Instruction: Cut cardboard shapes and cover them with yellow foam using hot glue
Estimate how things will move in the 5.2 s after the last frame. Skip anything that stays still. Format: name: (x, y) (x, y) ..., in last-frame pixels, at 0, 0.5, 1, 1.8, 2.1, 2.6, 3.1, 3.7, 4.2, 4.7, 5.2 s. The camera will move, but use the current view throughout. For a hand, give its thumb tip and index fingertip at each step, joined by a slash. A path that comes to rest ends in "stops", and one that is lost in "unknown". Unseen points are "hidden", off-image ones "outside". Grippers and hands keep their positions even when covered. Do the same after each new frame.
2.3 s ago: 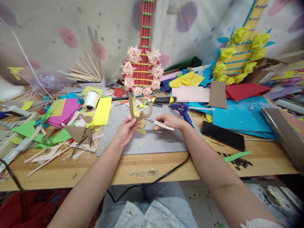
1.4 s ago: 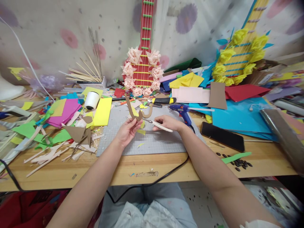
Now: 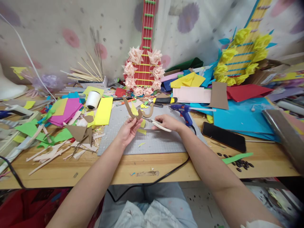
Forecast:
white-handled scissors: (153, 122) (154, 122) (154, 123) (153, 122) (153, 122) (156, 117) (154, 125) (171, 125) stops
cardboard hook shape with yellow foam backing: (130, 111) (130, 111) (130, 111) (129, 111) (129, 112) (128, 112) (126, 108) (128, 111) (137, 117) (139, 114) (145, 113)
yellow foam offcut: (142, 122) (142, 121) (142, 121) (142, 122) (142, 122) (138, 117) (132, 120) (129, 121) (137, 123) (137, 123) (117, 116)
left hand: (136, 120)/(135, 119) (136, 120)/(136, 119) (136, 120)/(134, 119) (136, 120)/(136, 118) (136, 120)/(136, 118) (133, 118)/(130, 120) (123, 114)/(122, 114) (123, 115)/(123, 116) (136, 122)/(132, 115) (134, 119)/(132, 113) (116, 117)/(104, 109)
right hand: (151, 129)/(157, 127) (151, 129)/(157, 127) (152, 130)/(157, 127) (150, 129)/(156, 127) (151, 129)/(157, 127) (153, 122)/(161, 122) (159, 126)/(158, 123) (163, 119)/(162, 114) (143, 119)/(144, 118) (143, 117)/(144, 117) (147, 115)/(149, 115)

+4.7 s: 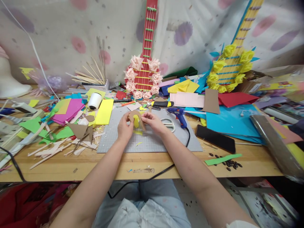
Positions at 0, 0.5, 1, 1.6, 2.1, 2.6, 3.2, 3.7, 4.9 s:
white-handled scissors: (166, 124) (166, 124) (166, 124) (166, 124) (166, 124) (166, 124) (157, 125) (156, 119) (150, 124)
cardboard hook shape with yellow foam backing: (138, 115) (144, 114) (140, 120) (131, 117) (130, 120) (130, 118) (125, 117) stops
yellow foam offcut: (136, 122) (118, 116) (116, 119) stops
left hand: (134, 120)/(132, 113) (116, 117)/(106, 109) (140, 121)/(137, 115) (136, 117)/(134, 119) (131, 115)/(133, 121) (136, 119)/(134, 120) (132, 117)/(129, 117) (134, 120)/(129, 117) (136, 121)/(129, 117)
right hand: (141, 118)/(143, 118) (145, 116)/(147, 116) (141, 121)/(144, 120) (138, 124)/(140, 125) (137, 123)/(139, 126) (149, 116)/(148, 120) (165, 128)/(163, 124) (156, 124)/(157, 119) (148, 129)/(153, 123)

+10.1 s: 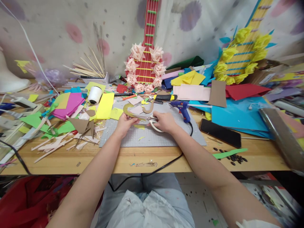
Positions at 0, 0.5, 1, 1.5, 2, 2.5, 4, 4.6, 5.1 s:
white-handled scissors: (150, 119) (151, 118) (149, 119) (149, 118) (149, 119) (149, 118) (150, 119) (153, 115) (153, 113)
cardboard hook shape with yellow foam backing: (129, 113) (129, 114) (130, 114) (130, 114) (130, 115) (131, 115) (133, 116) (136, 114) (148, 95)
left hand: (139, 118)/(135, 113) (140, 118)/(136, 114) (141, 119)/(136, 114) (141, 119)/(137, 114) (141, 120)/(137, 115) (142, 120)/(138, 115) (143, 122)/(140, 116) (141, 121)/(138, 117) (138, 121)/(136, 118)

